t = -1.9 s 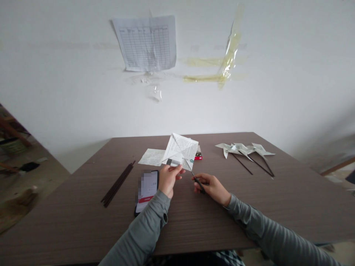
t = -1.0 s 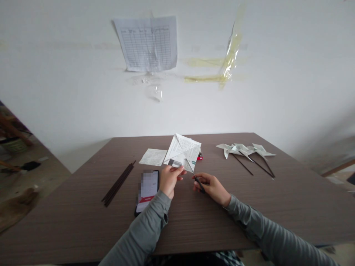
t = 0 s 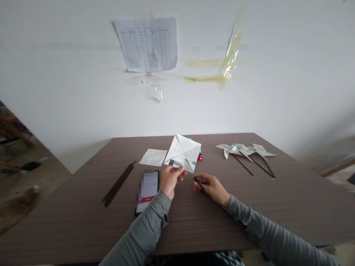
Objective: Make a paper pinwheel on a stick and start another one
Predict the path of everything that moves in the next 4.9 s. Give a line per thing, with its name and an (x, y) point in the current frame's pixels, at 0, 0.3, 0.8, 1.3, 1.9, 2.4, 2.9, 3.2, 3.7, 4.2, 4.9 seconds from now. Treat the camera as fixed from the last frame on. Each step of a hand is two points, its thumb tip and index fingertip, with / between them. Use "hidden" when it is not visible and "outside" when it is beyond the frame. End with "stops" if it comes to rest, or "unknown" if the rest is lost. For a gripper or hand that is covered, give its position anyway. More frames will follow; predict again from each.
creased newspaper square with diagonal cuts: (183, 153) (184, 153) (184, 153) (185, 153) (185, 153) (185, 153) (178, 156) (181, 158) (189, 163) (194, 167) (194, 163)
black-handled scissors: (196, 179) (196, 178) (195, 178) (196, 178) (196, 178) (196, 178) (199, 178) (208, 167) stops
right hand: (188, 185)/(190, 181) (188, 183)/(190, 180) (188, 184)/(191, 181) (188, 183)/(190, 181) (188, 184)/(191, 181) (188, 184)/(190, 182) (194, 185)/(195, 182) (203, 172)/(203, 169) (204, 167)/(207, 162) (202, 171)/(207, 166) (201, 169)/(206, 164)

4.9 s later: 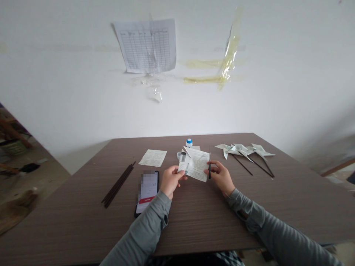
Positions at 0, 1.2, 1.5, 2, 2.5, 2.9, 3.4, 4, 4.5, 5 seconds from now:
creased newspaper square with diagonal cuts: (194, 163) (191, 164) (192, 165) (191, 165) (184, 156) (179, 153) (174, 152) stops
black-handled scissors: (210, 166) (209, 164) (210, 164) (210, 163) (208, 166) (204, 175) (199, 180) (197, 183) stops
left hand: (189, 172)/(184, 171) (189, 170)/(186, 168) (189, 170)/(185, 168) (192, 177)/(189, 173) (188, 170)/(182, 169) (185, 166)/(177, 167) (183, 163)/(174, 166) stops
right hand: (201, 169)/(206, 164) (199, 168)/(206, 164) (200, 168)/(207, 164) (199, 166)/(206, 162) (201, 168)/(203, 164) (198, 176)/(196, 174) (193, 186)/(194, 184) (192, 190)/(193, 188) stops

